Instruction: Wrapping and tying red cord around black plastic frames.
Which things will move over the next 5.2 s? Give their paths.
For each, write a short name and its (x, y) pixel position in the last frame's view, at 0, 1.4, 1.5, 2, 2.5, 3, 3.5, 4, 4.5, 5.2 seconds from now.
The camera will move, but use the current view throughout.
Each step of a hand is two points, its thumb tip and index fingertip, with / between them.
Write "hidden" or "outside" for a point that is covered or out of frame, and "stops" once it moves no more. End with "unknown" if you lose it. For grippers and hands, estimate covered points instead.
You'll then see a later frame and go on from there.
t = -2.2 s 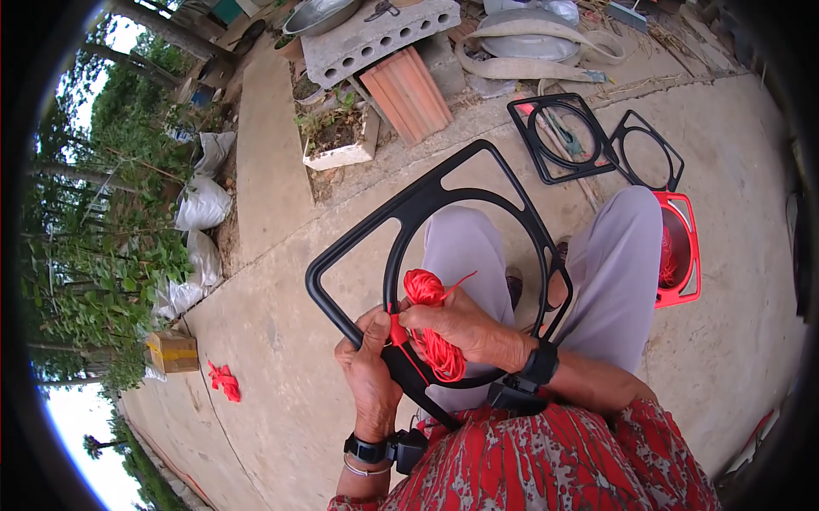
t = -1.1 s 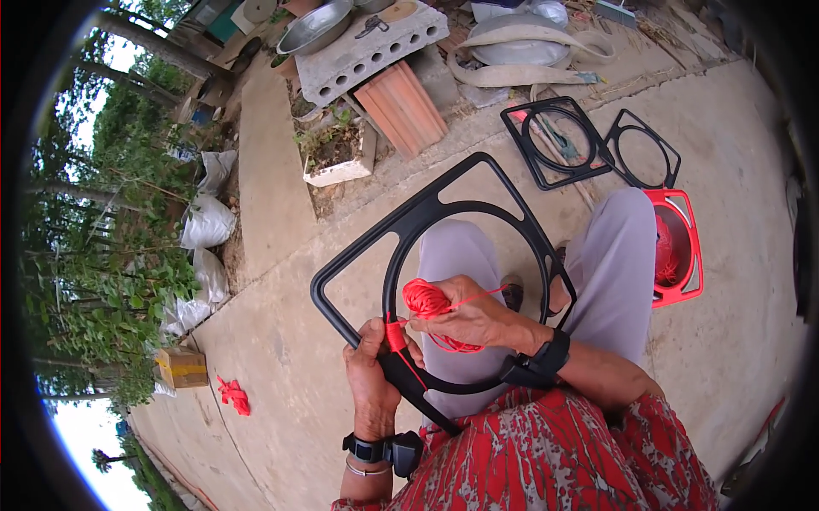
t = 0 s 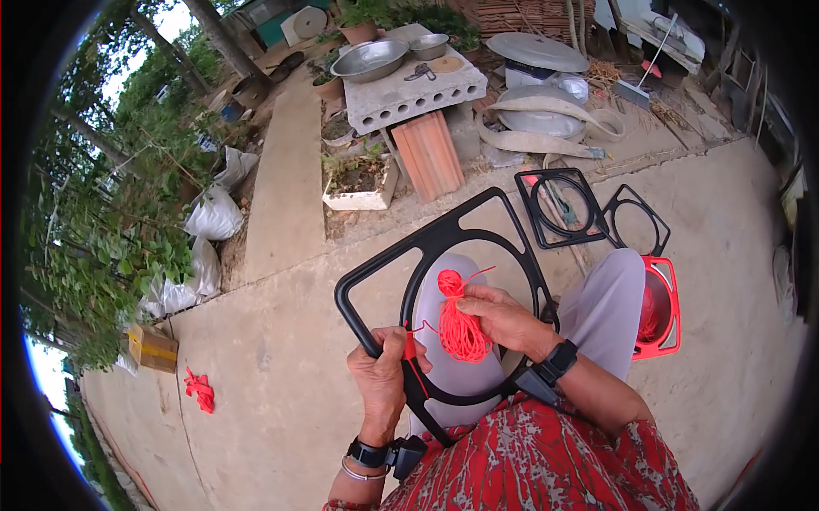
black plastic frame: (458, 310) (498, 312) (507, 310) (500, 315) (490, 317) (485, 316) (493, 309) (504, 299) (503, 302) (497, 305)
bundle of red cord: (461, 319) (455, 273) (466, 268) (458, 259) (560, 316) (543, 308) (535, 301) (469, 284) (441, 281) (454, 279)
left hand: (395, 329)/(406, 340) (461, 296)/(470, 315) (469, 294)/(476, 312) (465, 292)/(470, 304) (441, 302)/(448, 304) (432, 302)/(441, 312) (440, 305)/(446, 314) (458, 316)/(459, 321) (455, 316)/(457, 321) (450, 310)/(451, 316)
right hand: (461, 302)/(448, 298) (467, 269)/(454, 284) (478, 270)/(463, 286) (479, 235)/(458, 244) (554, 273)/(539, 297) (542, 276)/(529, 288) (531, 274)/(520, 287) (468, 272)/(453, 270) (455, 281)/(439, 265) (452, 282)/(437, 285)

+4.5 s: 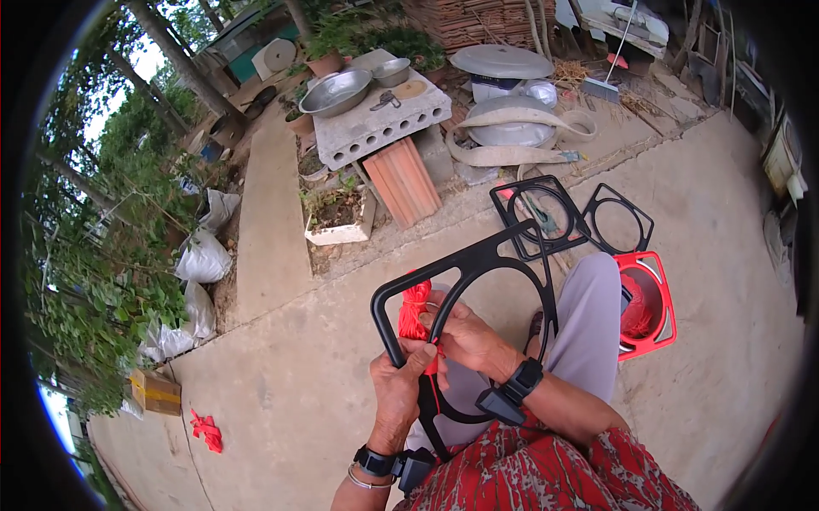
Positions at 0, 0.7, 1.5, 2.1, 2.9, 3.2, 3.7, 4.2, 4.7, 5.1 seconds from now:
black plastic frame: (476, 328) (471, 331) (481, 330) (480, 331) (469, 331) (465, 326) (467, 325) (448, 325) (463, 317) (470, 332)
bundle of red cord: (415, 314) (424, 313) (458, 299) (469, 290) (526, 341) (523, 326) (500, 333) (461, 322) (463, 326) (445, 351)
left hand: (430, 346)/(433, 351) (426, 341)/(428, 347) (453, 321)/(456, 331) (457, 327)/(457, 335) (424, 337)/(431, 335) (410, 336)/(427, 338) (407, 336)/(420, 345) (375, 341)/(390, 352) (358, 346)/(383, 353) (396, 335)/(403, 342)
right hand: (427, 313)/(412, 298) (421, 317)/(410, 319) (460, 293)/(445, 302) (487, 285)/(479, 285) (520, 308)/(499, 327) (514, 289)/(499, 313) (492, 303)/(480, 318) (455, 298)/(443, 305) (454, 294)/(443, 311) (420, 338)/(421, 340)

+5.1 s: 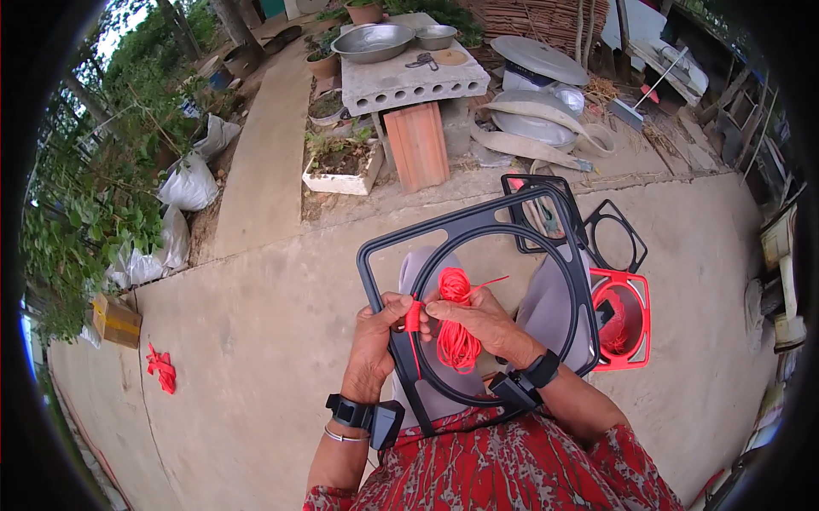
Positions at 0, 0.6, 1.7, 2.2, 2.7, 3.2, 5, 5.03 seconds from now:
black plastic frame: (484, 307) (480, 302) (477, 304) (470, 308) (456, 305) (465, 314) (509, 302) (508, 303)
bundle of red cord: (457, 322) (447, 326) (460, 313) (457, 313) (445, 312) (453, 315) (442, 275) (442, 275)
left hand: (405, 295)/(409, 304) (409, 299)/(409, 310) (391, 295)/(409, 313) (393, 300)/(402, 317) (372, 297)/(390, 316) (393, 304)/(400, 309) (449, 286)/(448, 279) (449, 285)/(450, 281)
right hand: (434, 302)/(432, 306) (426, 307)/(425, 310) (438, 319)/(440, 315) (436, 322)/(440, 317) (417, 321)/(430, 318) (428, 323)/(437, 322) (462, 279)/(451, 258) (463, 279)/(453, 259)

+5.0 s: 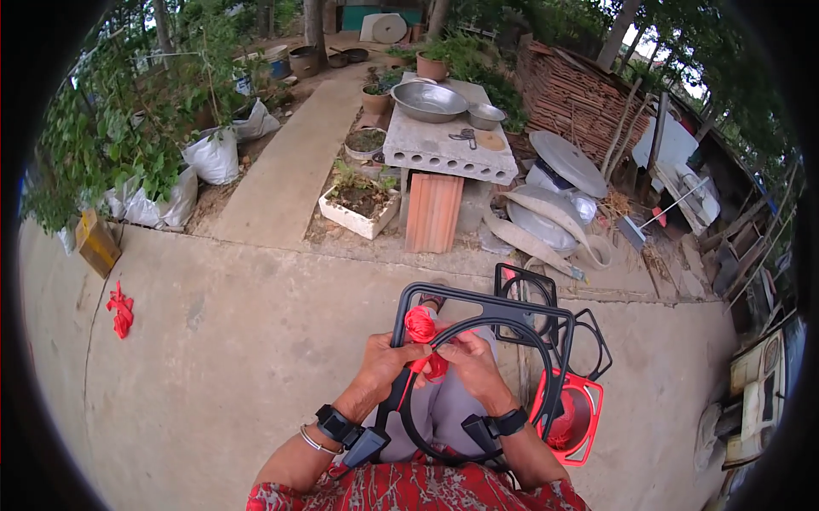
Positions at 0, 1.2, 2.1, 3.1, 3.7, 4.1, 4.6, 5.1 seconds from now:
black plastic frame: (472, 377) (467, 378) (465, 381) (452, 382) (471, 378) (468, 377) stops
bundle of red cord: (424, 337) (445, 358) (427, 320) (577, 422) (433, 364) (420, 326) stops
left hand: (427, 348)/(428, 344) (420, 347)/(420, 348) (417, 347)/(420, 351) (397, 350)/(400, 360) (417, 353)/(416, 358) (418, 349)/(419, 356) stops
right hand: (440, 346)/(436, 327) (461, 355)/(450, 326) (446, 299)/(428, 281) (632, 402)/(610, 392) (444, 355)/(441, 345) (430, 346)/(428, 316) (410, 342)/(435, 320) (418, 343)/(445, 323)

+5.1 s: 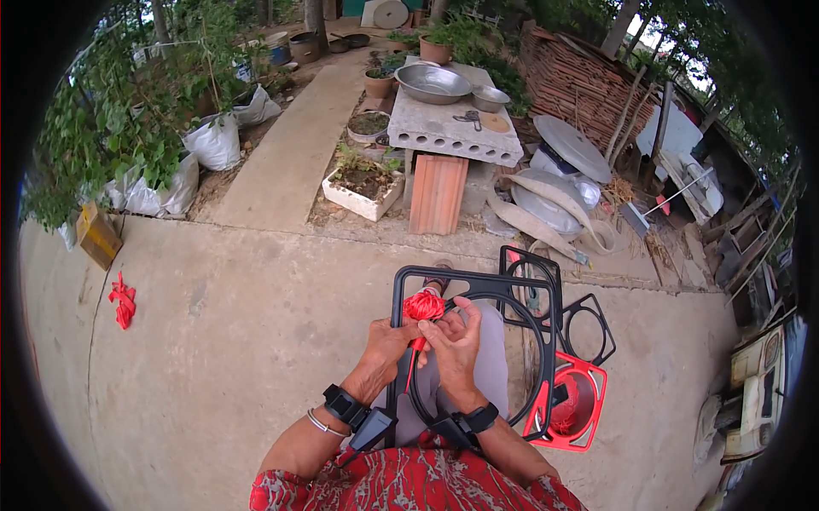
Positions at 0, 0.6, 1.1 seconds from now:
bundle of red cord: (424, 308) (431, 311) (546, 400)
right hand: (427, 321)/(453, 301) (444, 330)/(454, 304) (575, 351)/(545, 380)

